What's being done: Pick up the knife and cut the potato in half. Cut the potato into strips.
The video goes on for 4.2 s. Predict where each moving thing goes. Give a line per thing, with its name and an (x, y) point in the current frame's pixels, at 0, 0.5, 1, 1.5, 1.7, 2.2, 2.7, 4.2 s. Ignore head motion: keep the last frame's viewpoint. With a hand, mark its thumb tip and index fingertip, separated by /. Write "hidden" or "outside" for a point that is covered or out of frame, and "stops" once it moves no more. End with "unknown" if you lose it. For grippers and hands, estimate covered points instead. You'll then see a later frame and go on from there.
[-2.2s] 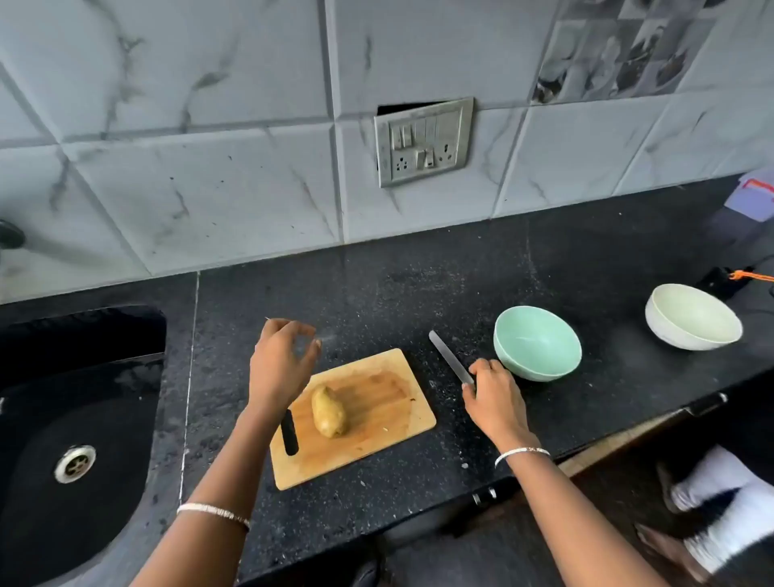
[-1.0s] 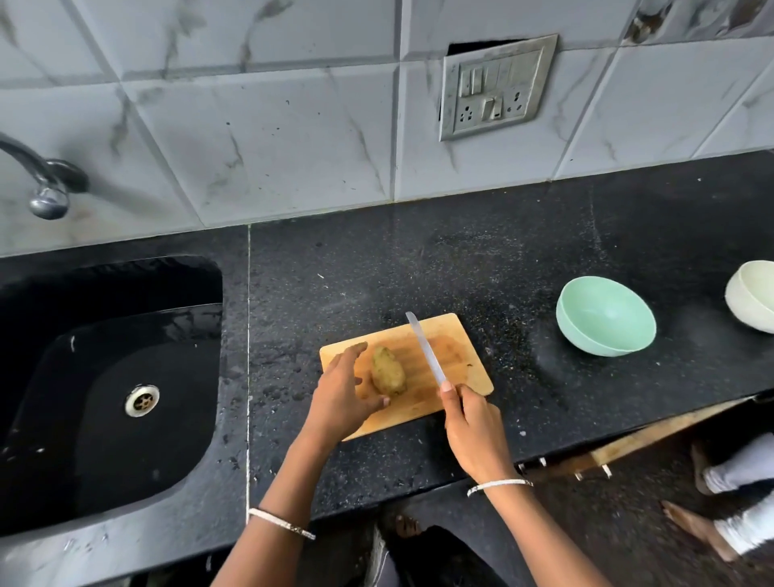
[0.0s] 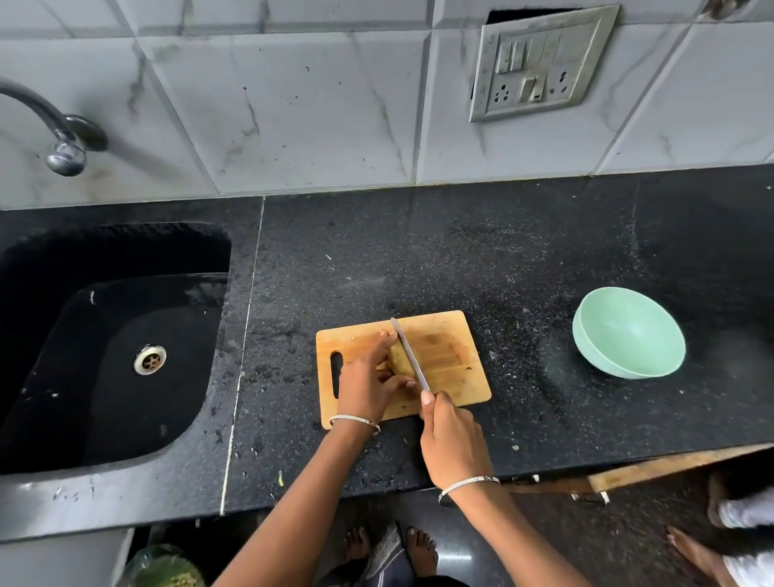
steel kitchen knife: (414, 362) (409, 355) (408, 353) (404, 355) (403, 353) (405, 361) (405, 363) (454, 316)
right hand: (426, 391)/(428, 412) (412, 383)/(421, 393) (411, 380)/(421, 391) (407, 378)/(418, 387) (405, 378)/(416, 386) (410, 388)/(419, 393) (406, 389)/(414, 397) (432, 338)/(435, 352)

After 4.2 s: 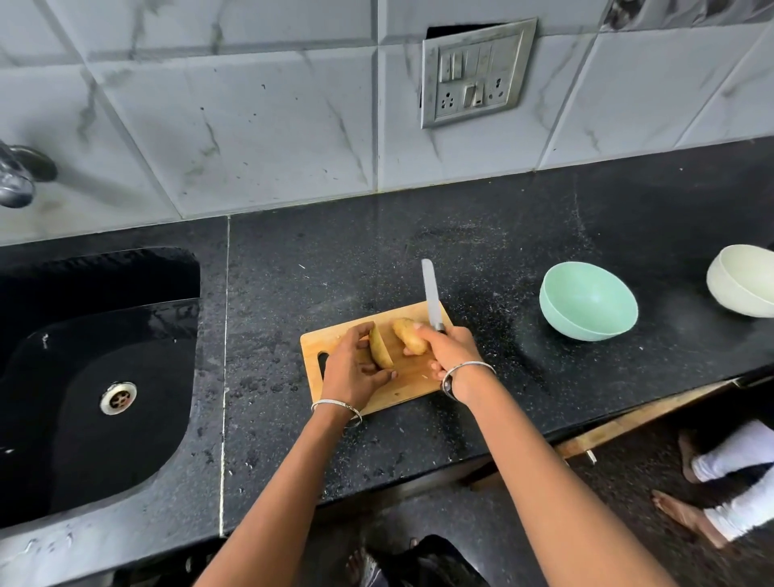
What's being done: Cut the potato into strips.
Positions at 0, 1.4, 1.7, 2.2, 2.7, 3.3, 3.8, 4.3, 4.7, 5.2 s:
steel kitchen knife: (433, 303) (393, 353) (389, 345) (396, 365) (407, 380) (414, 359) (392, 356) (389, 358) (390, 360) (395, 370)
left hand: (397, 378)/(373, 328) (385, 364)/(379, 335) (386, 363)/(382, 338) (389, 369)/(381, 344) (388, 373)/(395, 348) (392, 376)/(381, 339) (386, 372)/(378, 347) (378, 364)/(380, 343) (380, 368)/(378, 349) (384, 371)/(376, 347)
right hand: (415, 326)/(419, 339) (407, 371)/(411, 396) (400, 364)/(403, 386) (407, 380)/(415, 400) (422, 399)/(429, 417) (429, 376)/(435, 405) (404, 372)/(411, 398) (400, 381)/(410, 392) (398, 384)/(409, 395) (407, 388)/(415, 408)

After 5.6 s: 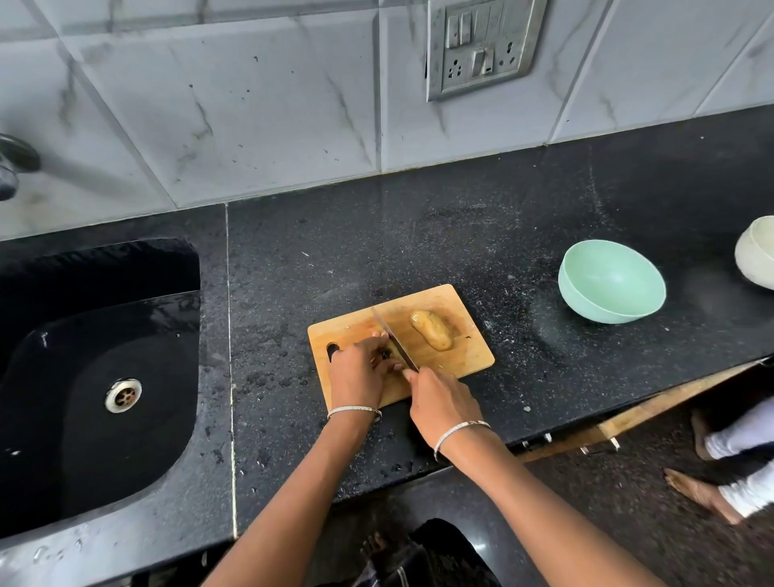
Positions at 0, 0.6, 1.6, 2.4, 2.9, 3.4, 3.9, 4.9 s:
steel kitchen knife: (399, 345) (399, 357) (398, 351) (402, 363) (400, 349) (397, 362) (394, 360) (409, 368)
left hand: (392, 359)/(385, 336) (390, 360)/(384, 340) (386, 364)/(382, 345) (387, 366)/(382, 346) stops
right hand: (408, 367)/(418, 382) (412, 380)/(422, 386) (408, 372)/(421, 383) (410, 382)/(424, 396) (420, 376)/(429, 393) (415, 386)/(425, 392) (408, 385)/(419, 391) (429, 395)/(437, 414)

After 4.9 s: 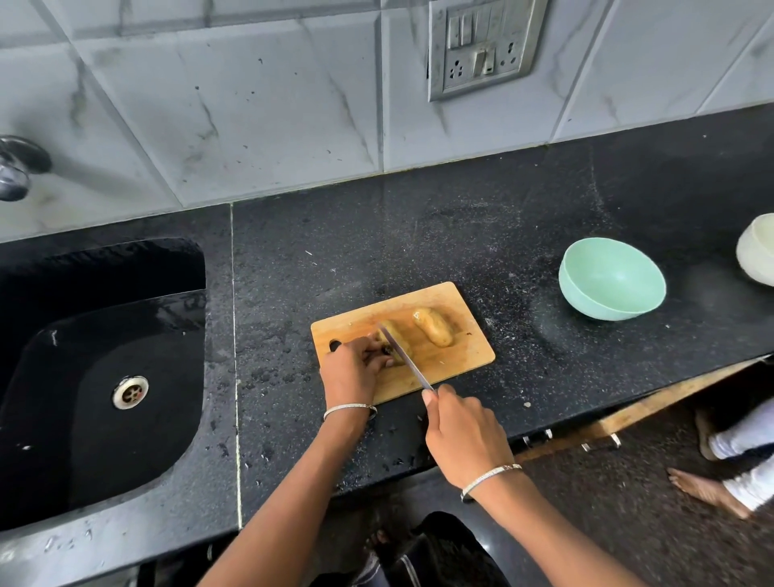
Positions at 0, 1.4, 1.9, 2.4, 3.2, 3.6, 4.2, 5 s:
steel kitchen knife: (410, 363) (424, 349) (419, 346) (413, 345) (414, 340) (415, 349) (426, 365) (442, 347)
left hand: (385, 356)/(382, 348) (403, 343)/(395, 321) (399, 340)/(394, 323) (401, 339)/(394, 324) (399, 341)/(391, 325) (400, 347)/(410, 323) (403, 346)/(418, 339) (413, 345)/(414, 331)
right hand: (430, 389)/(437, 409) (442, 372)/(446, 391) (434, 369)/(440, 390) (427, 371)/(434, 383) (429, 367)/(433, 385) (428, 372)/(434, 388) (441, 389)/(447, 403) (460, 372)/(461, 404)

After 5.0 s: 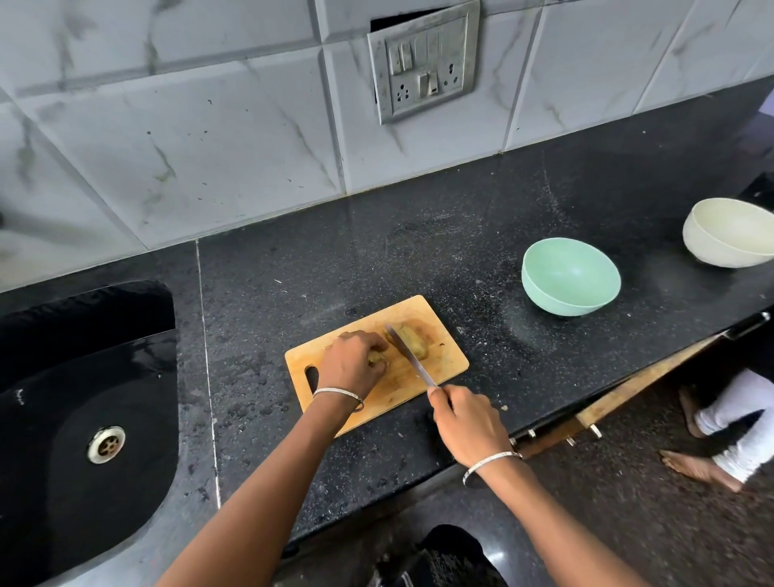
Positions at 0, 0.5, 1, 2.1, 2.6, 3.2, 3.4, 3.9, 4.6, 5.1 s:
steel kitchen knife: (415, 361) (406, 367) (398, 369) (398, 362) (399, 366) (388, 368) (384, 364) (382, 365) (381, 364) (387, 372)
yellow-brown potato: (375, 357) (374, 357) (370, 358) (369, 358) (363, 362) (360, 365) (358, 364) (358, 365) (360, 364) (370, 363)
left hand: (388, 362)/(387, 348) (385, 359)/(378, 343) (382, 360)/(375, 345) (389, 362)/(371, 347) (376, 371)/(368, 350) (375, 368)/(369, 353) (374, 367)/(368, 352) (374, 367)/(368, 354) (372, 369)/(364, 350) (374, 368)/(386, 359)
right hand: (434, 384)/(439, 415) (424, 389)/(434, 411) (414, 392)/(421, 412) (413, 384)/(422, 410) (415, 389)/(422, 411) (405, 390)/(417, 416) (397, 386)/(406, 405) stops

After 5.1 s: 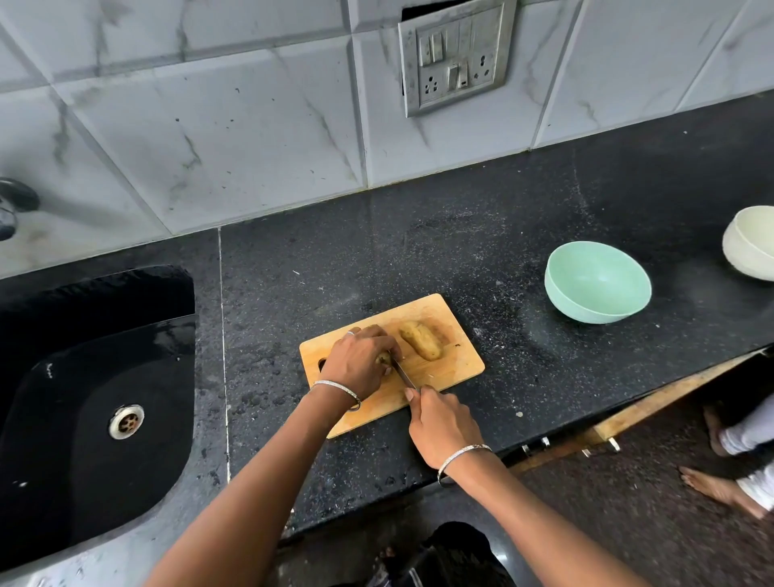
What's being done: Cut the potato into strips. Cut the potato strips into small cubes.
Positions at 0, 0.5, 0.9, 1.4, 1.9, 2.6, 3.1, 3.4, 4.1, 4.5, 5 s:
steel kitchen knife: (400, 370) (413, 382) (445, 367) (407, 369) (400, 367) (394, 367) (394, 359) (392, 366) (409, 383) (419, 368) (404, 362)
left hand: (388, 366)/(400, 357) (387, 369)/(400, 359) (391, 373)/(400, 356) (389, 367)/(378, 346) (385, 369)/(377, 352) (386, 367)/(377, 354) (381, 371)/(375, 352) (379, 373)/(385, 342) (384, 369)/(393, 352) (387, 372)/(379, 340) (379, 371)/(372, 350)
right hand: (410, 386)/(417, 405) (429, 401)/(440, 425) (478, 385)/(490, 430) (424, 386)/(430, 417) (419, 389)/(430, 416) (408, 392)/(416, 409) (408, 385)/(416, 407) (405, 387)/(413, 408) (428, 405)/(440, 432) (444, 393)/(455, 429) (423, 390)/(432, 418)

